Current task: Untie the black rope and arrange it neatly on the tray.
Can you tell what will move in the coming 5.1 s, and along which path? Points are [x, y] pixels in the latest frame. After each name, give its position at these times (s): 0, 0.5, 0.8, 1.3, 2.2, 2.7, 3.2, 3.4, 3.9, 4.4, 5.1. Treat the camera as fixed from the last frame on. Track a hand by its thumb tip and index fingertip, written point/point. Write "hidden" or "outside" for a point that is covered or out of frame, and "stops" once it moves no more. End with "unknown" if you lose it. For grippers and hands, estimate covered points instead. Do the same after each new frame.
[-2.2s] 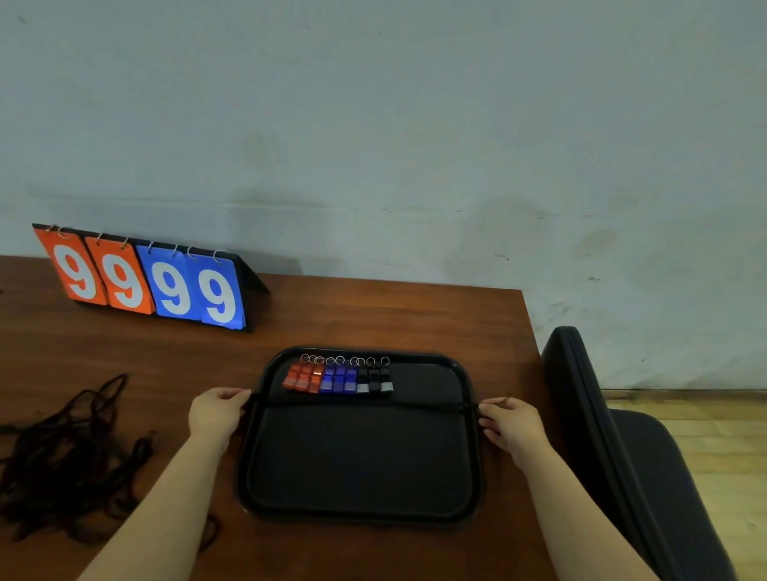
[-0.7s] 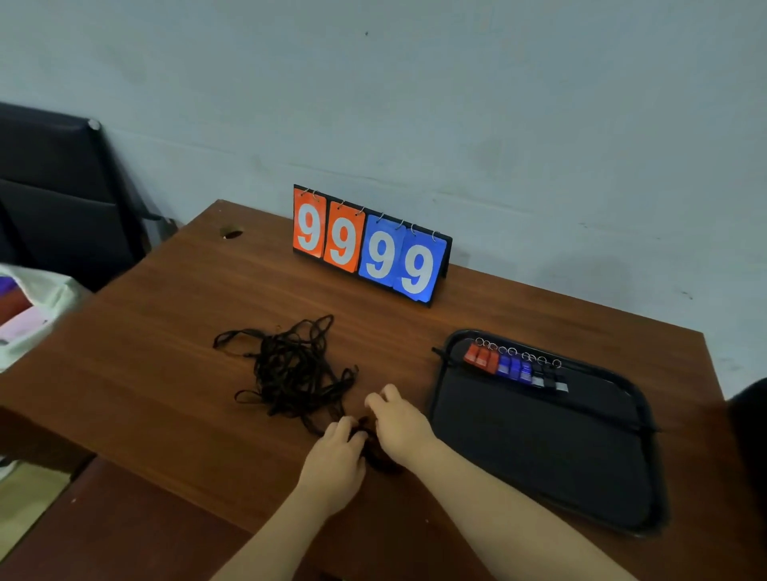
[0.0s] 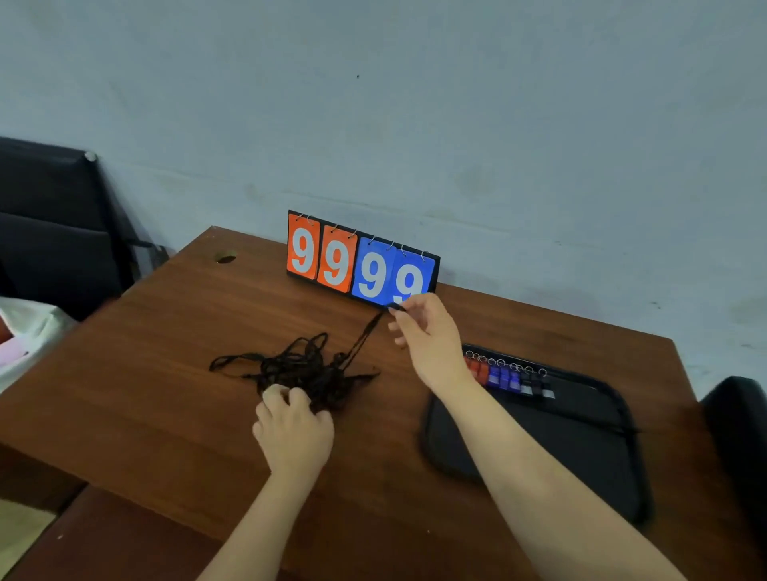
tangled bunch of black ropes: [306, 374] [328, 397] [318, 397] [318, 397] [318, 397] [318, 397] [318, 397] [318, 397] [318, 397] [316, 393] [311, 395]
black rope: [363, 338] [413, 330] [521, 341] [511, 350] [541, 421] [527, 410] [531, 406] [534, 409] [534, 409] [534, 409] hidden
left hand: [317, 422]/[309, 417] [323, 337]/[328, 331] [302, 357]/[320, 365] [480, 325]/[527, 356] [431, 389]/[431, 388] [431, 376]/[425, 377] [430, 371]/[416, 374] [419, 382]/[413, 382] [350, 443]/[355, 452] [304, 411]/[285, 378] [341, 445]/[336, 396]
right hand: [398, 311]/[400, 306] [523, 306]/[521, 301] [627, 300]/[631, 295] [524, 340]/[519, 338] [674, 460]/[668, 456] [647, 443]/[643, 442] [663, 439]/[678, 440] [673, 435]/[683, 429] [497, 428]/[496, 428] [376, 410]/[371, 403] [333, 375]/[341, 348]

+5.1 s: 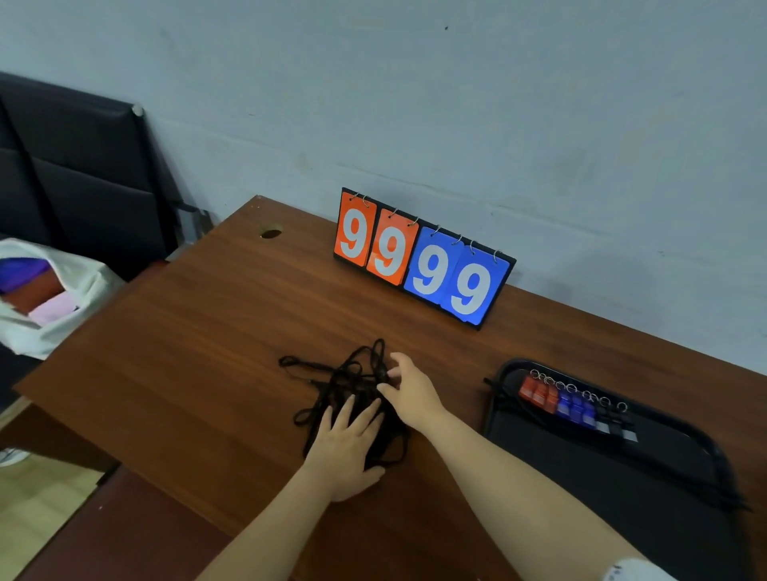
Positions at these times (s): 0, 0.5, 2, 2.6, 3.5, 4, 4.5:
tangled bunch of black ropes: [356, 401] [366, 415] [344, 430] [361, 423] [350, 413] [338, 407] [338, 407]
black rope: hidden [378, 376] [555, 343] [548, 382] [582, 392] [603, 407] [712, 467]
left hand: [386, 464]/[382, 406] [361, 389]/[353, 393] [368, 408]/[347, 404] [366, 340]/[384, 356] [293, 370]/[287, 368] [497, 434]/[497, 369] [436, 428]/[421, 399]
right hand: [382, 382]/[391, 351] [382, 369]/[383, 363] outside outside/[741, 346] [709, 362]/[677, 381] [655, 377]/[673, 424] [745, 449]/[753, 497]

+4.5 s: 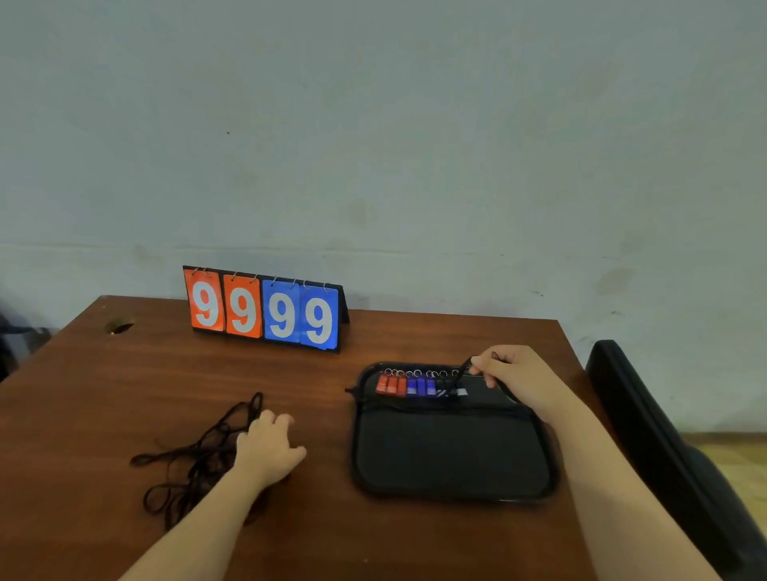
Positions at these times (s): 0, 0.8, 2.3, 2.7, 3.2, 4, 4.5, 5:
black rope: [459, 377] [460, 423] [445, 414] [450, 415] [450, 415] [450, 415] hidden hidden
black rope: hidden hidden hidden hidden hidden [276, 469] [327, 403] [454, 445]
left hand: [305, 444]/[291, 426] [354, 396]/[371, 402] [350, 402]/[343, 406] [338, 409]/[333, 412] [294, 478]/[298, 486] [288, 481]/[297, 495] [226, 400]/[237, 396] [308, 393]/[329, 412]
right hand: [472, 358]/[482, 386] [558, 410]/[540, 421] [553, 417]/[550, 421] [572, 402]/[573, 409] [440, 422]/[439, 430] [293, 501]/[296, 501] [422, 399]/[418, 413] [504, 391]/[496, 393]

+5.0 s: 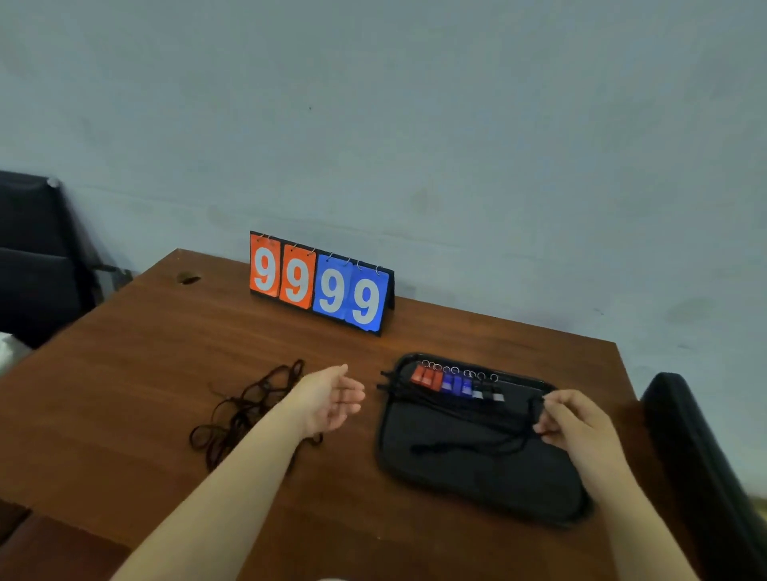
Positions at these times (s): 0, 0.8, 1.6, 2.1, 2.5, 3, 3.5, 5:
tangled bunch of black ropes: [246, 417] [246, 417] [246, 417] [246, 417] [246, 417] [246, 417] [259, 419] [285, 416]
black rope: [485, 447] [493, 423] [478, 417] [483, 419] [483, 419] [483, 419] [483, 419] hidden
left hand: [349, 367]/[365, 390] [383, 385]/[393, 389] [379, 399]/[376, 400] [375, 392]/[370, 399] [351, 425]/[356, 429] [258, 462]/[262, 471] [264, 445]/[247, 445] [295, 351]/[306, 348]
right hand: [548, 403]/[539, 404] [601, 450]/[593, 450] [587, 452]/[586, 452] [609, 451]/[621, 458] [549, 439]/[548, 444] [396, 429]/[393, 434] [293, 478]/[295, 487] [488, 371]/[483, 377]

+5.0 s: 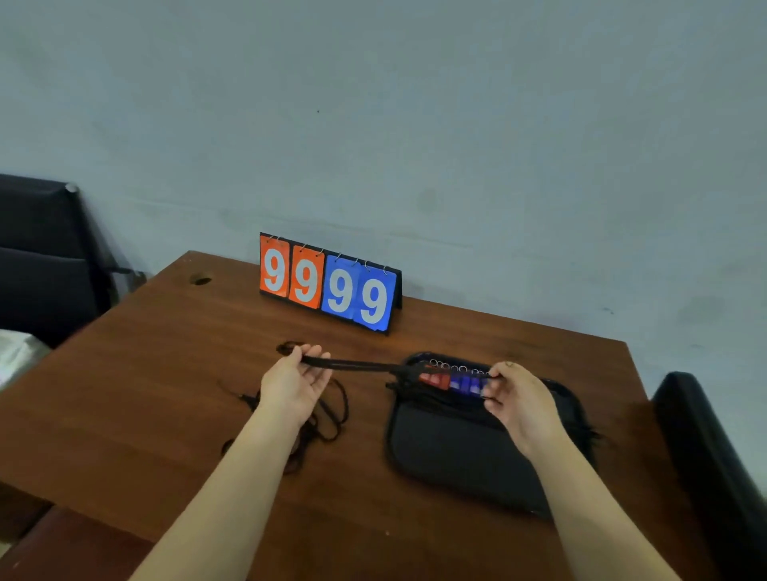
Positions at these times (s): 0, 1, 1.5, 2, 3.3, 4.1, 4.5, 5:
tangled bunch of black ropes: [306, 425] [306, 425] [306, 425] [306, 425] [306, 425] [306, 425] [306, 425] [300, 342]
black rope: [395, 369] [497, 430] [488, 418] [489, 419] [493, 426] hidden hidden hidden
black rope: hidden hidden hidden hidden hidden [314, 386] [318, 359] [403, 347]
left hand: [305, 349]/[316, 346] [379, 400]/[380, 409] [383, 402]/[376, 402] [384, 394]/[376, 398] [243, 460]/[250, 463] [245, 454]/[254, 463] [318, 359]/[344, 363] [303, 341]/[314, 338]
right hand: [496, 369]/[491, 375] [623, 461]/[623, 457] [604, 456]/[604, 452] [604, 456]/[614, 452] [423, 408]/[419, 410] [333, 398]/[333, 396] [336, 344]/[325, 341] [505, 349]/[501, 346]

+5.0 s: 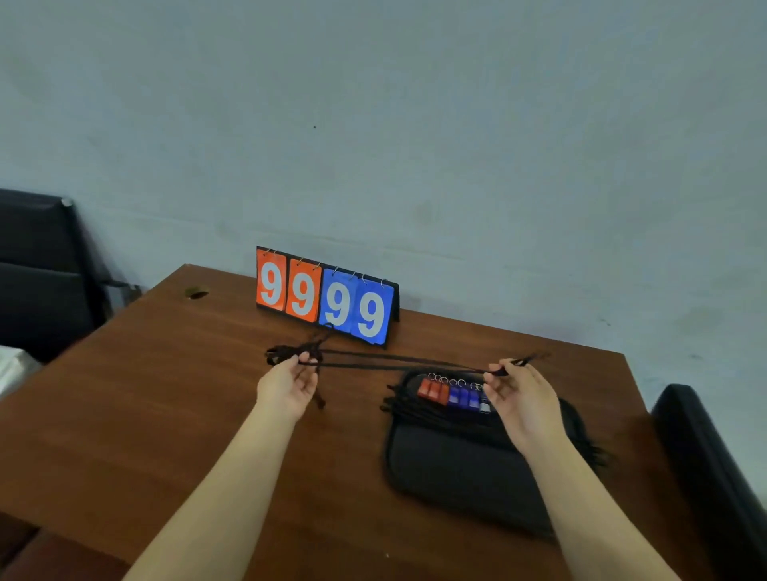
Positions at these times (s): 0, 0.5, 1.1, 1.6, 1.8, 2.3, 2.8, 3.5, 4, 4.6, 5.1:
tangled bunch of black ropes: [297, 357] [287, 381] [288, 403] [288, 403] [288, 403] [288, 403] [288, 403] [288, 403] [288, 403] [288, 403] [292, 389]
black rope: [401, 363] [435, 351] [456, 366] [445, 396] [471, 407] [500, 448] [491, 463] [485, 441] [493, 441] stops
left hand: [301, 357]/[311, 354] [255, 394]/[260, 387] [422, 368]/[459, 423] [373, 360]/[392, 362] [362, 376]/[375, 380] [380, 421]/[377, 424] [383, 431]/[384, 430] [389, 409]/[382, 412] [374, 409]/[377, 408] [292, 445]/[298, 443] [306, 380]/[304, 368]
right hand: [504, 364]/[500, 361] [535, 345]/[529, 338] [474, 348]/[462, 348] [536, 403]/[525, 397] [589, 420]/[581, 417] [633, 475]/[634, 472] [614, 496]/[614, 493] [601, 472]/[602, 470] [620, 458]/[617, 458] [451, 430]/[446, 436] [355, 400]/[355, 409]

